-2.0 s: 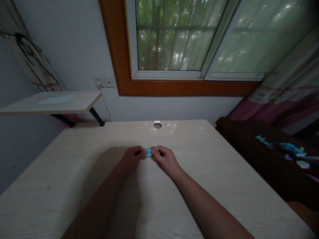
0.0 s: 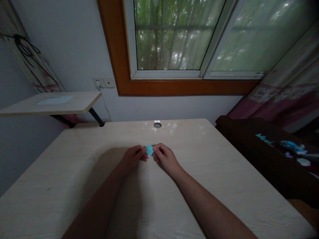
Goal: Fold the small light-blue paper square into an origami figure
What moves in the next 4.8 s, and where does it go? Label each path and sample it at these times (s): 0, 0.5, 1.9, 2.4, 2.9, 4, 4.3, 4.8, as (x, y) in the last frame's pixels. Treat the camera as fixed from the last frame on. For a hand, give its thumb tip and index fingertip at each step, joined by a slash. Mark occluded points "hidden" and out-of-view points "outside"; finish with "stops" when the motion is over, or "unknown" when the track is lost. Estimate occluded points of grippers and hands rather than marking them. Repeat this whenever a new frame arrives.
left hand: (146, 150)/(147, 156) (142, 145)/(145, 148) (147, 153)/(145, 150) (146, 150)/(145, 149) stops

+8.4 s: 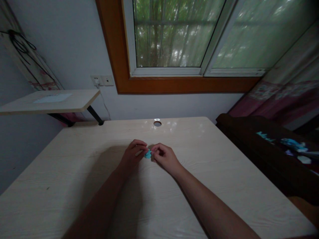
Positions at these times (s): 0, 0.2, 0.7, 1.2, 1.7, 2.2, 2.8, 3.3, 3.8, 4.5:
light-blue folded origami paper: (149, 154) (149, 152) (148, 149) stops
left hand: (146, 151)/(148, 151) (146, 151)/(147, 149) (147, 153)/(147, 150) (145, 152)/(145, 152) (147, 152)/(149, 149) (145, 154)/(148, 152) (145, 152)/(147, 146) (145, 150)/(145, 145) (146, 150)/(145, 146) (146, 147)/(143, 144)

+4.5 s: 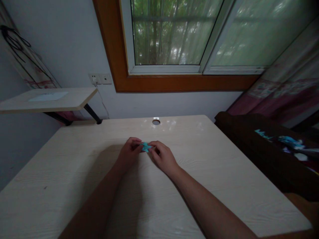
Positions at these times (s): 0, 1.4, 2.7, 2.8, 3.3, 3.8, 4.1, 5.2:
left hand: (144, 146)/(141, 142) (144, 146)/(143, 146) (147, 153)/(145, 148) (147, 153)/(144, 147) (147, 151)/(145, 150) (146, 151)/(145, 150) (145, 151)/(145, 148) (144, 148)/(144, 148)

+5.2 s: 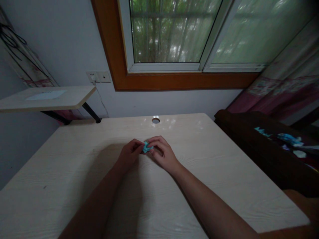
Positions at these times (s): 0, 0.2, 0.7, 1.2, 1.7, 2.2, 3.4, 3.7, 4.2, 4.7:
right hand: (151, 151)/(148, 149) (148, 151)/(148, 147) (151, 148)/(150, 145) (151, 147)/(149, 147) (153, 144)/(149, 144) (151, 146)/(148, 143) (150, 151)/(149, 149) (151, 150)/(149, 149) (149, 150)/(149, 149) (150, 148)/(147, 146)

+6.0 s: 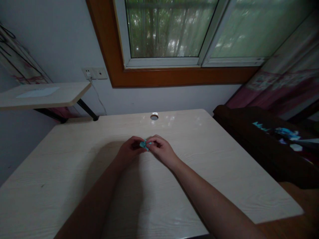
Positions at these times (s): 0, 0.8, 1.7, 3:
left hand: (146, 150)/(143, 142) (142, 141)/(141, 141) (141, 141)/(141, 143) (142, 145)/(142, 143)
right hand: (148, 146)/(147, 144) (147, 146)/(149, 145) (150, 143)/(146, 141) (150, 142)/(152, 139)

